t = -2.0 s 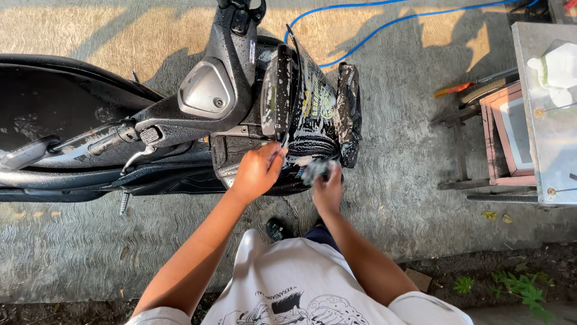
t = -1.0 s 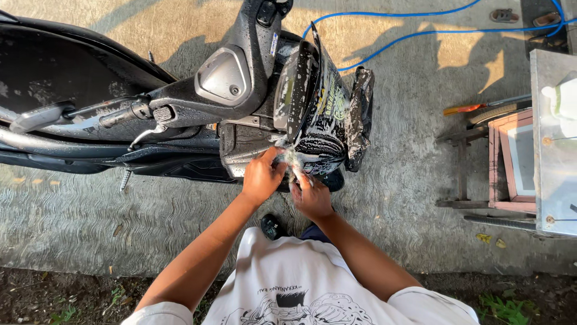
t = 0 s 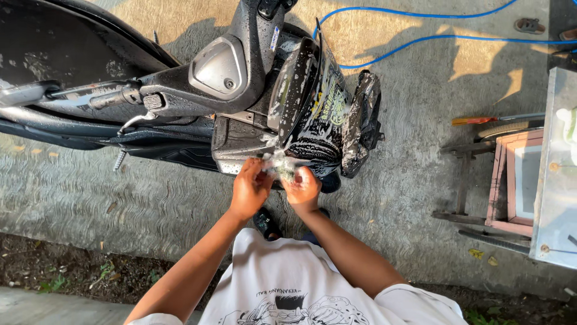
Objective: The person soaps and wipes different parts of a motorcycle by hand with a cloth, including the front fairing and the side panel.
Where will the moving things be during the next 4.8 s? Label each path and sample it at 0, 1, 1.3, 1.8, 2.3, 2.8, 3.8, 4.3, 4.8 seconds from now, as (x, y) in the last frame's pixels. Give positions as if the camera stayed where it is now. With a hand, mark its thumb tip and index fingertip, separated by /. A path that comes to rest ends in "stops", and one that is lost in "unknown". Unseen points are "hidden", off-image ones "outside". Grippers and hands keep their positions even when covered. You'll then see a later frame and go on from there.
soapy grey-green cloth: (281, 166) (352, 168) (339, 163) (289, 164) (284, 156) (255, 160) (277, 153) (226, 151) (225, 154)
left hand: (272, 175)/(272, 164) (339, 188)/(341, 182) (334, 190)/(340, 161) (274, 194)/(274, 165) (267, 185)/(277, 167) (239, 181)/(242, 164) (223, 183)/(225, 155) (228, 180)/(236, 161) (198, 148)/(230, 153)
right hand: (284, 176)/(292, 173) (354, 166)/(346, 171) (343, 167)/(339, 168) (286, 180)/(289, 169) (285, 176)/(283, 160) (262, 173)/(253, 161) (276, 167)/(274, 152) (229, 170)/(226, 157) (227, 173)/(220, 152)

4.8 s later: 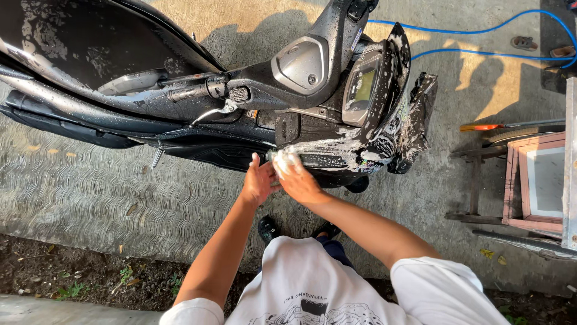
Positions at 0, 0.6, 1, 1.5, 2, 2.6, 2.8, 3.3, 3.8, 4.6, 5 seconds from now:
soapy grey-green cloth: (283, 160) (287, 157) (295, 161) (353, 166) (361, 175) (372, 179) (362, 170) (383, 169) (390, 170) (494, 210) outside
left hand: (255, 155)/(280, 160) (245, 168)/(269, 172) (257, 165)/(275, 167) (323, 190)/(336, 162) (320, 194)/(335, 165) (344, 193)/(350, 175) (336, 185)/(341, 159) (338, 190)/(346, 160) (375, 194)/(383, 172) (453, 178)/(459, 166) (491, 95)/(492, 88)
right hand: (284, 179)/(279, 158) (287, 180)/(284, 162) (287, 181)/(284, 170) (351, 183)/(360, 165) (363, 184)/(366, 173) (370, 181)/(380, 171) (361, 177)/(366, 168) (382, 172)/(389, 165) (388, 184)/(403, 163) (496, 210)/(495, 197) outside

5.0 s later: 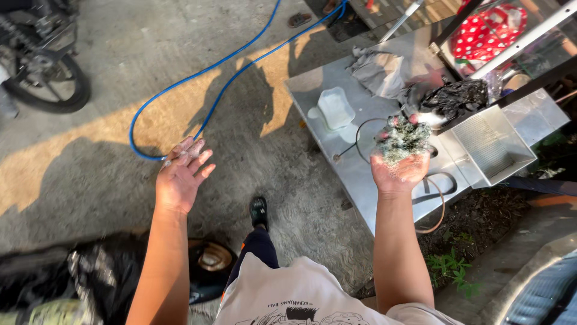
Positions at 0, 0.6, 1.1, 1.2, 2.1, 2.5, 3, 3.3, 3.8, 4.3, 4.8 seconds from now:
soapy grey-green cloth: (404, 138) (369, 176) (365, 142) (377, 147) (422, 211) (381, 203) (385, 193) (403, 200) (413, 221) (371, 196) (377, 183)
small white plastic soap tub: (336, 107) (336, 107) (345, 128) (355, 128) (379, 152) (375, 157) (376, 156) (378, 150) (380, 146) stops
left hand: (191, 156)/(196, 140) (299, 131)/(296, 121) (332, 122)/(331, 123) (341, 121)/(344, 122) (370, 144)/(369, 144) (370, 148)/(365, 147) (368, 145)/(362, 145) (373, 139)/(365, 138) (371, 135)/(365, 135) (372, 135)/(366, 135) (369, 133)/(362, 133)
right hand: (414, 136)/(406, 120) (376, 175)/(377, 173) (366, 142)/(372, 137) (378, 143)/(384, 139) (419, 208)/(433, 214) (377, 211)/(386, 201) (377, 198)/(386, 192) (394, 202)/(418, 206) (400, 223)/(421, 228) (367, 199)/(384, 196) (362, 181)/(376, 178)

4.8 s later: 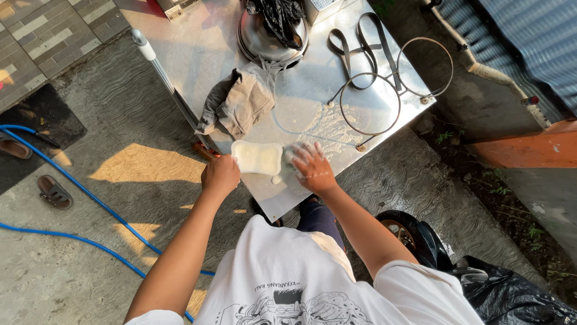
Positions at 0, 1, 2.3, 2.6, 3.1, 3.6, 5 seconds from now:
soapy grey-green cloth: (298, 155) (419, 212) outside outside outside outside outside
small white plastic soap tub: (257, 158) (263, 190) hidden hidden hidden hidden hidden
left hand: (234, 160)/(232, 167) (264, 191)/(250, 205) outside outside outside outside outside
right hand: (294, 173)/(290, 155) (427, 211)/(428, 203) outside outside outside outside outside

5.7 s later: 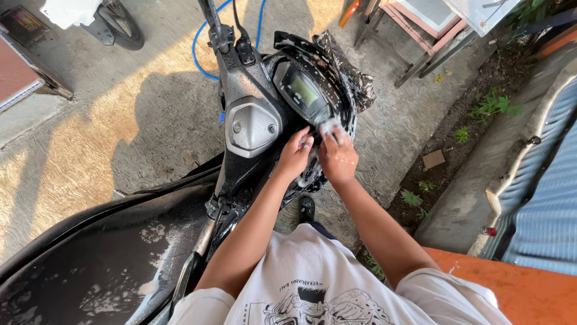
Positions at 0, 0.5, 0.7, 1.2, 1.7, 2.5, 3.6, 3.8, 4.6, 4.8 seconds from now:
soapy grey-green cloth: (330, 129) (322, 126) (329, 133) (306, 104) (282, 56) (339, 128) (290, 56) (295, 84) (289, 78) (298, 95)
left hand: (312, 141)/(310, 131) (312, 126)/(306, 121) (317, 132)/(314, 128) (286, 95)/(296, 97) (265, 60)/(280, 67) (340, 129)/(333, 122) (270, 91)/(276, 73) (270, 91)/(277, 75) (269, 96)/(277, 85) (272, 95)/(276, 85)
right hand: (324, 143)/(325, 129) (315, 137)/(316, 129) (318, 152)/(326, 136) (316, 120)/(312, 106) (289, 70)/(291, 67) (343, 150)/(347, 132) (290, 69)/(289, 60) (293, 107)/(293, 101) (288, 104)/(288, 102) (296, 121)/(295, 115)

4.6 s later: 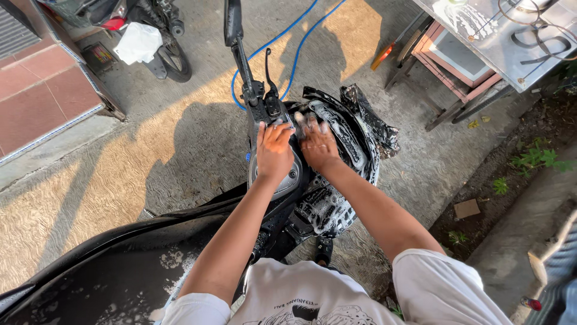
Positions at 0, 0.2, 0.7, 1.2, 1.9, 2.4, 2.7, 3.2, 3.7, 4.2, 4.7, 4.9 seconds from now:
soapy grey-green cloth: (307, 122) (316, 139) (308, 130) (334, 172) (321, 159) (326, 160) (342, 183) (325, 145) (318, 118) (335, 189) (339, 142) (320, 112)
left hand: (285, 143)/(293, 132) (288, 142)/(292, 132) (291, 146)/(294, 136) (291, 145)/(293, 134) (295, 145)/(297, 136) (297, 147)/(298, 140) (297, 147)/(295, 146) (297, 142)/(297, 136) stops
right hand: (305, 148)/(306, 144) (313, 165)/(313, 158) (305, 146)/(303, 132) (328, 188)/(326, 173) (322, 178)/(323, 167) (316, 179)/(319, 170) (336, 194)/(335, 178) (318, 154)/(319, 152) (311, 136)/(306, 115) (336, 201)/(328, 190) (331, 162)/(329, 138) (315, 133)/(312, 111)

